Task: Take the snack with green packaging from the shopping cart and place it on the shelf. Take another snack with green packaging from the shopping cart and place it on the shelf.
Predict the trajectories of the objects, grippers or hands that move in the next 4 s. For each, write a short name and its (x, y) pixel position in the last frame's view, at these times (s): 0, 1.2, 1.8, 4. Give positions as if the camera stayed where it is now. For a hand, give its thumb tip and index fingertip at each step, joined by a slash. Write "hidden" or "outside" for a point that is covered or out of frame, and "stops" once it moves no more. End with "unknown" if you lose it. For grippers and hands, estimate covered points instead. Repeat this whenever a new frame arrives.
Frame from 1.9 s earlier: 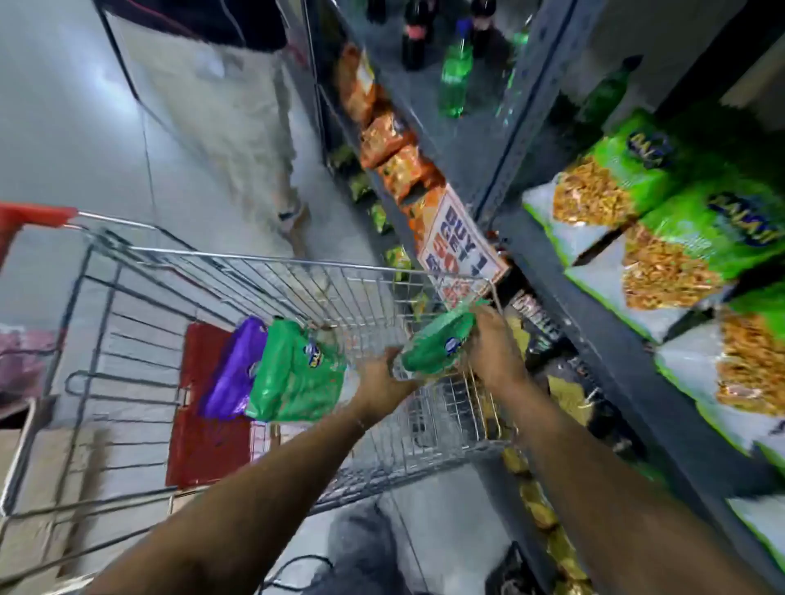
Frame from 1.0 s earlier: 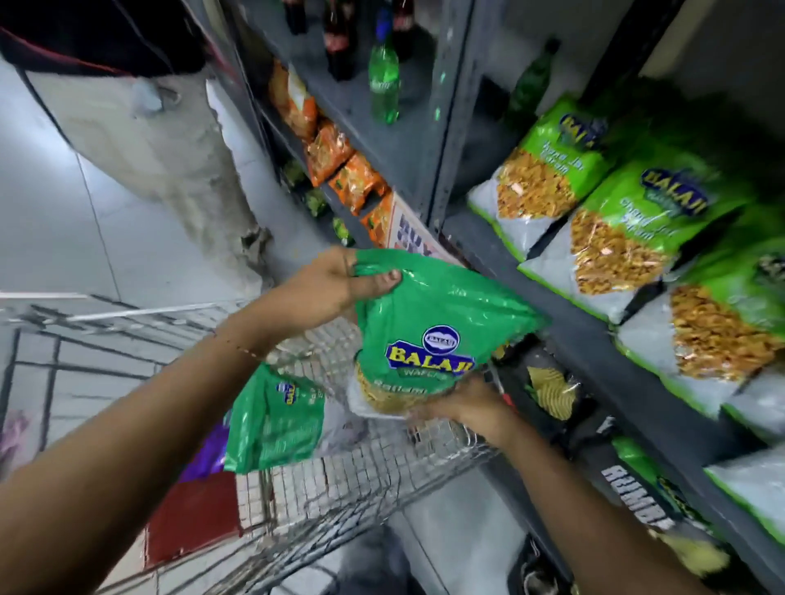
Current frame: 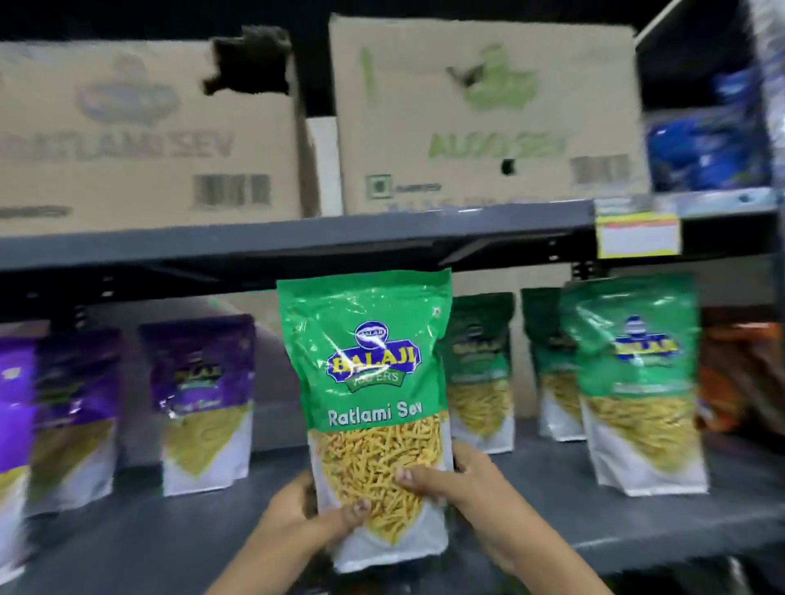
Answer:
green Ratlami Sev snack pouch: (374, 417) (475, 393) hidden (475, 393)
left hand: (377, 541)/(366, 476) (446, 472)/(406, 430) unknown
right hand: (399, 491)/(397, 459) (507, 442)/(540, 403) outside outside/(227, 514)

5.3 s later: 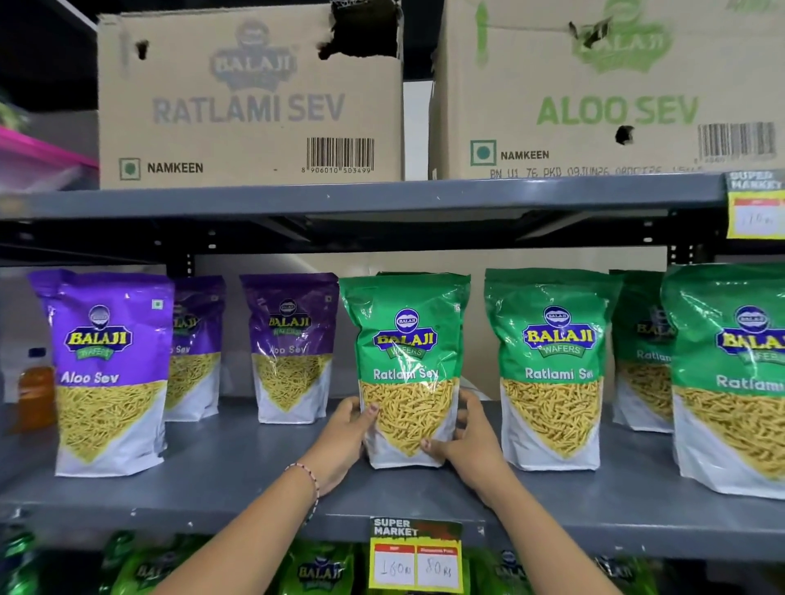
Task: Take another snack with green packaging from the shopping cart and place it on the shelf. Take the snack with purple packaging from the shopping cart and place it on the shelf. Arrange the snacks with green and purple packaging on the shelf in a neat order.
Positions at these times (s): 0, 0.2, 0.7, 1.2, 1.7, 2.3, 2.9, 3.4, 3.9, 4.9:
purple Aloo Sev snack pouch: hidden hidden hidden hidden outside (135, 435) (290, 368) (286, 368) (260, 367) (259, 367)

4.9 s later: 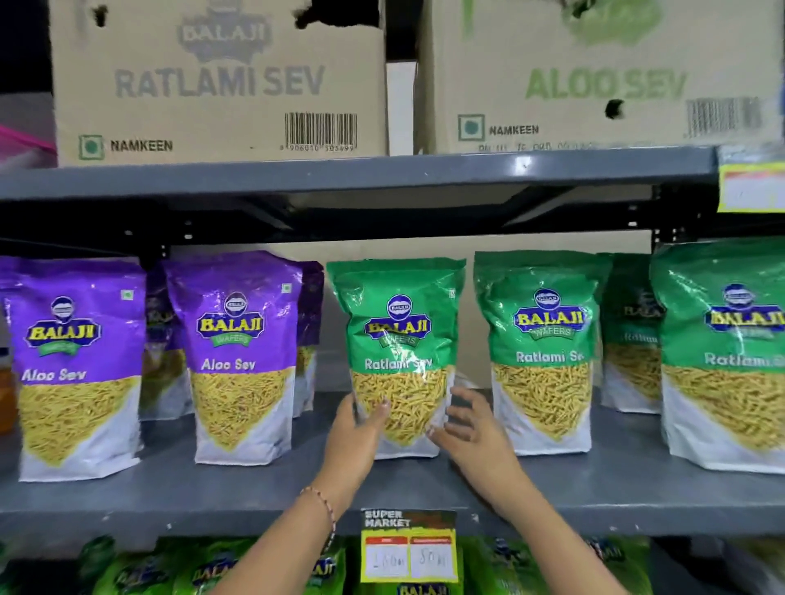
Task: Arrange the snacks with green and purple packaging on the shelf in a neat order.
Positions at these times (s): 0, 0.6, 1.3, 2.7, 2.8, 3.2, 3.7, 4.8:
green Ratlami Sev snack pouch: (542, 352) (542, 352) (524, 348) (571, 355) stops
green Ratlami Sev snack pouch: (399, 358) (404, 357) (425, 357) (425, 357) (425, 357) (406, 359) (403, 358) (411, 358)
left hand: (389, 404)/(379, 394) (389, 402)/(363, 383) (542, 386)/(503, 380) (547, 405)/(517, 377) (478, 392)/(464, 366) (380, 359)/(381, 372) (353, 332)/(354, 339) (395, 383)/(398, 386)
right hand: (427, 434)/(448, 393) (447, 425)/(466, 389) (576, 423)/(592, 387) (622, 400)/(645, 384) (630, 406)/(648, 396) (455, 380)/(459, 372) (469, 334)/(456, 348) (439, 423)/(461, 404)

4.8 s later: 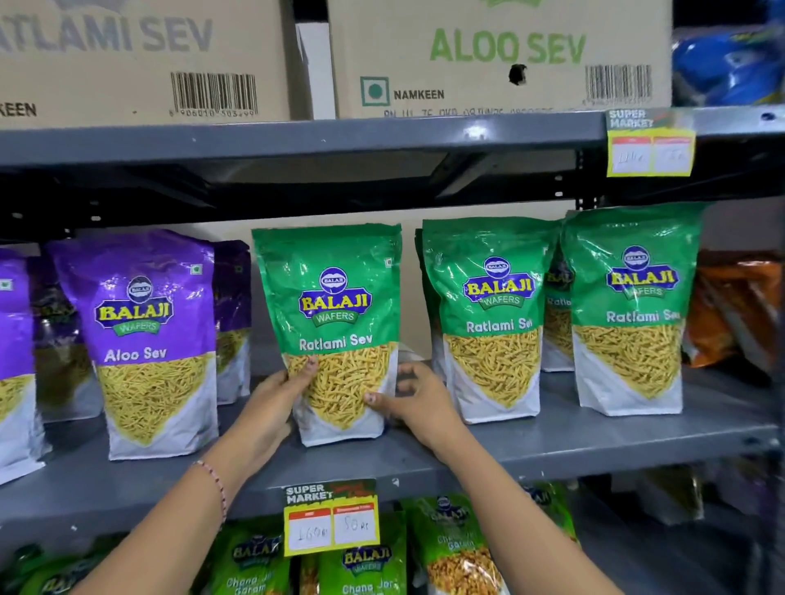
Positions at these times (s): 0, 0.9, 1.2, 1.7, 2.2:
left hand: (317, 361)/(325, 364) (51, 390)/(65, 383) (103, 371)/(113, 372) (86, 372)/(98, 375) (89, 374)/(106, 371)
right hand: (364, 396)/(389, 377) (228, 383)/(216, 382) (219, 351)/(209, 350) (230, 345)/(226, 352) (227, 349)/(227, 350)

